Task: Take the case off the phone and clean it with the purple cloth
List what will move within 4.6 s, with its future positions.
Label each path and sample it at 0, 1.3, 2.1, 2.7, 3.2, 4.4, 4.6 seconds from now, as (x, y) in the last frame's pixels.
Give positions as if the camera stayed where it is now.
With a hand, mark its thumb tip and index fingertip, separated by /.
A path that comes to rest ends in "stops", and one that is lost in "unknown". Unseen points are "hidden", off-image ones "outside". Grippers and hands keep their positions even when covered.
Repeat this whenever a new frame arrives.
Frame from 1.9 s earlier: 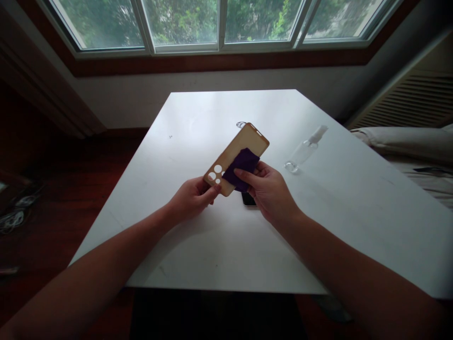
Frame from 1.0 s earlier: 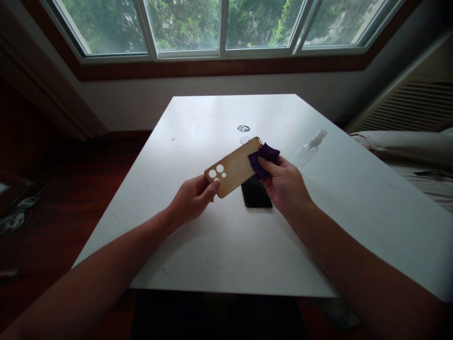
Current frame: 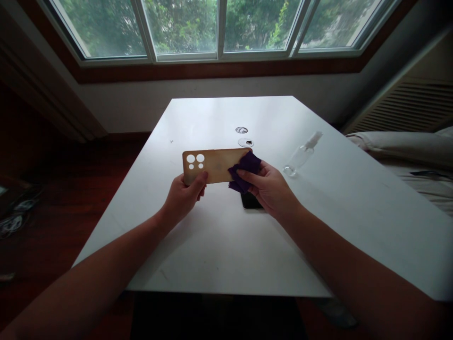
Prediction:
tan phone case: (218, 166) (209, 183) (214, 190) (212, 190) (208, 181) stops
purple cloth: (244, 172) (236, 189) (236, 203) (232, 202) (230, 191) (226, 205) (223, 212)
left hand: (207, 173)/(202, 191) (221, 193)/(216, 205) (225, 201)/(218, 216) (223, 197)/(209, 214) (217, 186)/(213, 201) (203, 173)/(199, 197) (200, 169)/(199, 194)
right hand: (238, 171)/(241, 161) (228, 186)/(231, 173) (222, 196)/(229, 189) (224, 187)/(225, 190) (235, 186)/(231, 176) (222, 205)/(211, 197) (226, 217)/(218, 216)

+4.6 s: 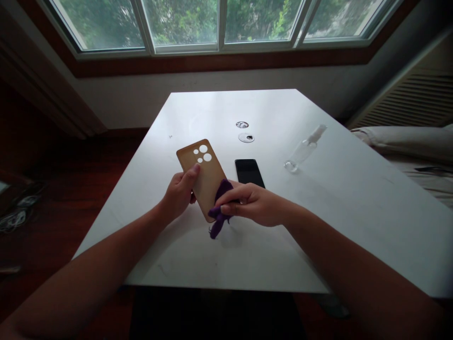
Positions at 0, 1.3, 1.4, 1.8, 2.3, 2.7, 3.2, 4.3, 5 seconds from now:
purple cloth: (221, 208) (247, 163) (244, 167) (228, 181) (222, 194) (223, 193) (230, 192) (223, 194) (223, 193)
left hand: (198, 164)/(197, 189) (205, 171)/(198, 195) (206, 173)/(199, 198) (204, 175)/(197, 198) (204, 179)/(196, 202) (205, 180)/(197, 202) unknown
right hand: (224, 213)/(216, 211) (246, 168)/(256, 140) unknown

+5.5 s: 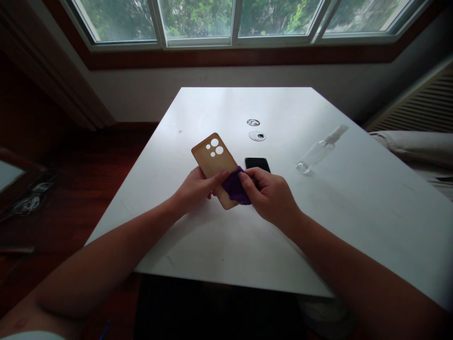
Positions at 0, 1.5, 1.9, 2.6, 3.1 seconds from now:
tan phone case: (219, 170) (235, 162) stops
purple cloth: (237, 186) (243, 178) (245, 176) (244, 177) (247, 174)
left hand: (230, 171)/(226, 175) (232, 191)/(226, 193) (220, 168)/(215, 162) (233, 189)/(232, 169) (224, 174)/(218, 176)
right hand: (241, 177)/(239, 180) (248, 168)/(247, 172) (251, 166)/(250, 170) (250, 166)/(248, 170) (254, 159)/(250, 170)

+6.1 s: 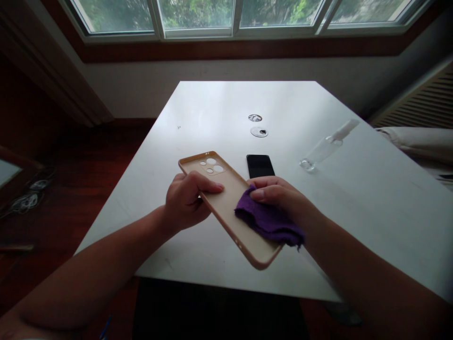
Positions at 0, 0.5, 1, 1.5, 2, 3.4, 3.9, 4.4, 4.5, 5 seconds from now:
tan phone case: (228, 205) (227, 192) (225, 187) (225, 184) (224, 186) (233, 159) (229, 166) (224, 176) (224, 175) (233, 187)
purple cloth: (268, 217) (258, 200) (253, 194) (255, 190) (255, 191) (248, 183) (240, 191) (238, 202) (239, 199) (240, 190)
left hand: (234, 205)/(219, 191) (233, 200)/(219, 190) (234, 200)/(225, 190) (239, 211)/(232, 196) (241, 232)/(234, 203) (231, 171)/(227, 181) (221, 161)/(221, 183) (215, 156)/(214, 173) (215, 156)/(215, 173) (222, 167)/(218, 181)
right hand: (244, 195)/(247, 200) (241, 184)/(241, 194) (243, 176)/(240, 186) (247, 171)/(245, 182) (247, 172)/(245, 182) (254, 168)/(253, 171) (244, 178)/(244, 179) (236, 190)/(240, 191) (238, 186)/(240, 188) (243, 172)/(238, 177)

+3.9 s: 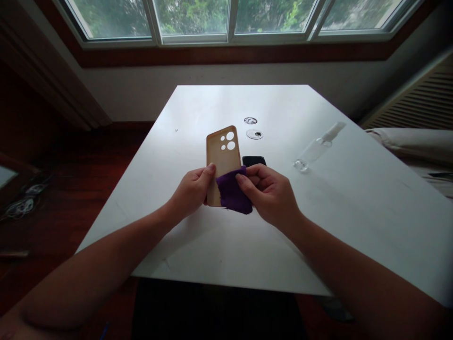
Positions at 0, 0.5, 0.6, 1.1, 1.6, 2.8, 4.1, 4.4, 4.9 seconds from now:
tan phone case: (224, 167) (220, 177) (219, 176) (228, 188) (232, 196) (228, 219) (224, 209) (221, 200) (220, 195)
purple cloth: (234, 191) (233, 201) (234, 199) (235, 190) (240, 182) (244, 192) (243, 185) (242, 182) (242, 179)
left hand: (217, 163)/(217, 184) (211, 158)/(211, 175) (211, 158)/(211, 174) (218, 169)/(215, 182) (225, 174)/(218, 188) (232, 187)/(226, 203) (229, 174)/(254, 202) (227, 168)/(246, 192) (227, 170)/(240, 186)
right hand: (238, 178)/(238, 179) (231, 189)/(234, 191) (232, 186)/(235, 188) (237, 173)/(233, 178) (245, 167)/(239, 169) (238, 177)/(232, 175) (245, 169)/(240, 161) stops

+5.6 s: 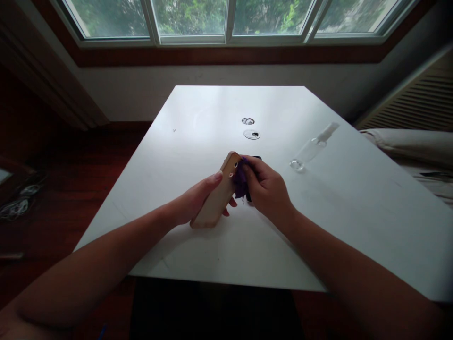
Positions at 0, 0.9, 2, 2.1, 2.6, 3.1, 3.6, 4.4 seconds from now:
tan phone case: (216, 192) (213, 190) (210, 203) (213, 206) (210, 205) (203, 208) (203, 205) (206, 207)
purple cloth: (241, 178) (240, 174) (233, 183) (234, 183) (231, 184) (231, 187) (230, 186) (240, 172)
left hand: (223, 169)/(237, 188) (220, 166)/(234, 173) (222, 170)/(225, 168) (222, 170)/(225, 167) (220, 168)/(222, 165) (219, 164)/(226, 170) (218, 163)/(228, 178) (210, 161)/(221, 159)
right hand: (244, 167)/(238, 157) (244, 165)/(236, 162) (237, 172)/(228, 170) (236, 173)/(227, 171) (235, 174)/(227, 174) (233, 177)/(225, 177) (234, 176)/(225, 175) (246, 165)/(235, 161)

